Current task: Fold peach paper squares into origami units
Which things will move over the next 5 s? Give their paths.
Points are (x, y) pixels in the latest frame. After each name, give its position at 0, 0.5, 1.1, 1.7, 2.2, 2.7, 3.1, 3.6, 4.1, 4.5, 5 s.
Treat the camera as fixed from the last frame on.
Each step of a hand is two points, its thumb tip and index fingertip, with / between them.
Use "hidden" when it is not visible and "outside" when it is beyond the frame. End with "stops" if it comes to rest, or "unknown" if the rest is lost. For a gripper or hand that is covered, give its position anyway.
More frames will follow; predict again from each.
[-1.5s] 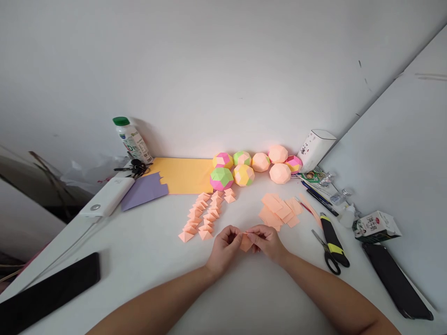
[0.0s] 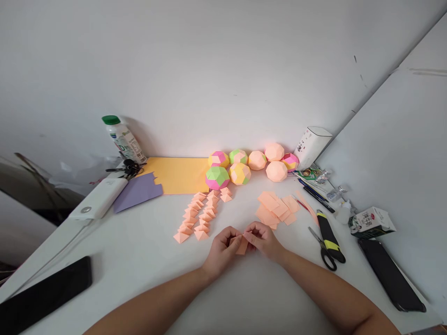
left hand: (244, 235)/(243, 242) (242, 234)/(239, 243) (245, 236)/(244, 243) (245, 238)/(241, 246) (237, 233)/(234, 242) (243, 236)/(240, 246) (239, 236)/(235, 244) (236, 229)/(237, 244) (243, 235)/(245, 237) (243, 235)/(248, 234) (243, 235)/(246, 231)
right hand: (245, 234)/(246, 236) (250, 226)/(251, 232) (246, 237)/(248, 239) (247, 239)/(248, 240) (255, 225)/(258, 230) (247, 234)/(250, 237) (251, 228)/(255, 232) (247, 232)/(247, 234) (244, 235)/(246, 235) (244, 235)/(245, 228) (243, 237)/(244, 229)

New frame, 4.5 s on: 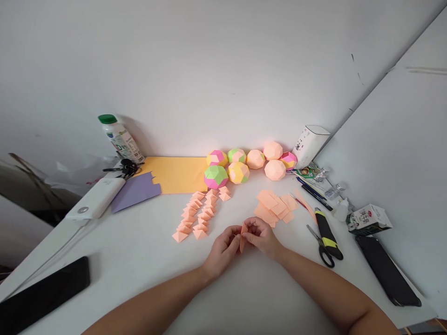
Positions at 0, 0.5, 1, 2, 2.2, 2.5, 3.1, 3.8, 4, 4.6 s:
right hand: (243, 234)/(244, 226) (242, 235)/(243, 227) (240, 238)/(241, 228) (244, 234)/(249, 240) (243, 236)/(246, 240) (243, 235)/(246, 240) (244, 233)/(251, 240) (245, 232)/(247, 231) stops

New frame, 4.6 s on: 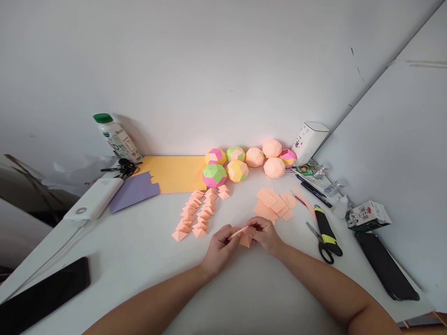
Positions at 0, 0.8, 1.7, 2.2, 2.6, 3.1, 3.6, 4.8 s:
left hand: (241, 233)/(246, 234) (241, 233)/(246, 237) (240, 231)/(238, 224) (240, 229)/(241, 227) (239, 229)/(240, 230) (237, 227)/(236, 232) (236, 228)/(236, 229) (239, 231)/(237, 237)
right hand: (245, 230)/(246, 229) (245, 229)/(247, 232) (245, 226)/(245, 230) (243, 230)/(238, 229) (243, 231)/(239, 232) (243, 231)/(240, 233) (243, 230)/(240, 233) (243, 233)/(241, 236)

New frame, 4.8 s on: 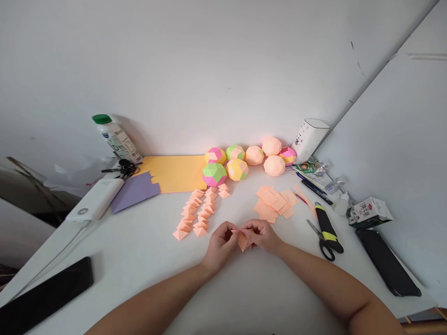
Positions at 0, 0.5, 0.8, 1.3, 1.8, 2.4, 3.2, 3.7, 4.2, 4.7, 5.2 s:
left hand: (239, 230)/(237, 235) (239, 231)/(236, 236) (236, 228)/(235, 234) (241, 232)/(237, 239) (235, 227)/(233, 233) (237, 225)/(235, 232) (234, 223)/(236, 224) (234, 223)/(233, 221) (237, 225)/(236, 224) (235, 224)/(237, 224) (240, 229)/(240, 225)
right hand: (243, 231)/(242, 235) (245, 230)/(246, 235) (248, 228)/(250, 232) (246, 236)/(249, 237) (246, 227)/(247, 229) (247, 229)/(251, 232) (248, 224)/(249, 226) (246, 226)/(247, 230) (244, 229)/(242, 227) stops

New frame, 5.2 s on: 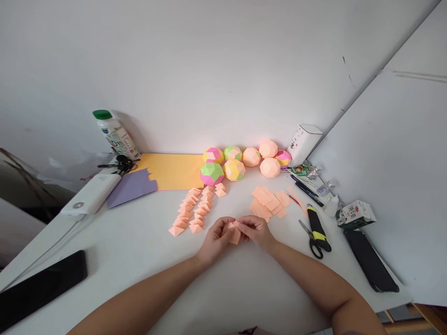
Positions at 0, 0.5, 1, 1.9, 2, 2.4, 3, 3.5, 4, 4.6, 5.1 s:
peach paper square: (235, 233) (234, 233) (233, 234) (233, 234) (233, 234) (229, 236) stops
right hand: (239, 225)/(236, 223) (238, 227)/(235, 226) (237, 227)/(233, 227) (237, 228)/(233, 226) (237, 228)/(233, 226) (236, 227)/(232, 225) (235, 233)/(231, 230) stops

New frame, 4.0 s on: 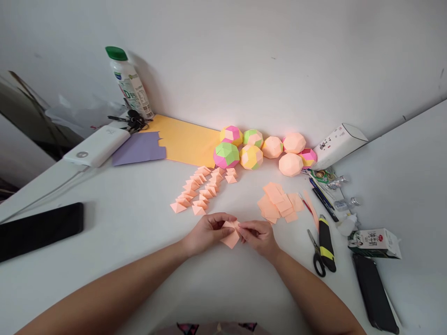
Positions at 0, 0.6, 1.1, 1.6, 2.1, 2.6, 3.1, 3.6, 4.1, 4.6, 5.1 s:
left hand: (235, 229)/(238, 222) (234, 227)/(237, 220) (235, 228)/(238, 221) (234, 228)/(237, 222) (234, 226)/(234, 221) (233, 227)/(234, 223) (233, 228)/(236, 226) (233, 222)/(229, 230) (236, 228)/(242, 235) stops

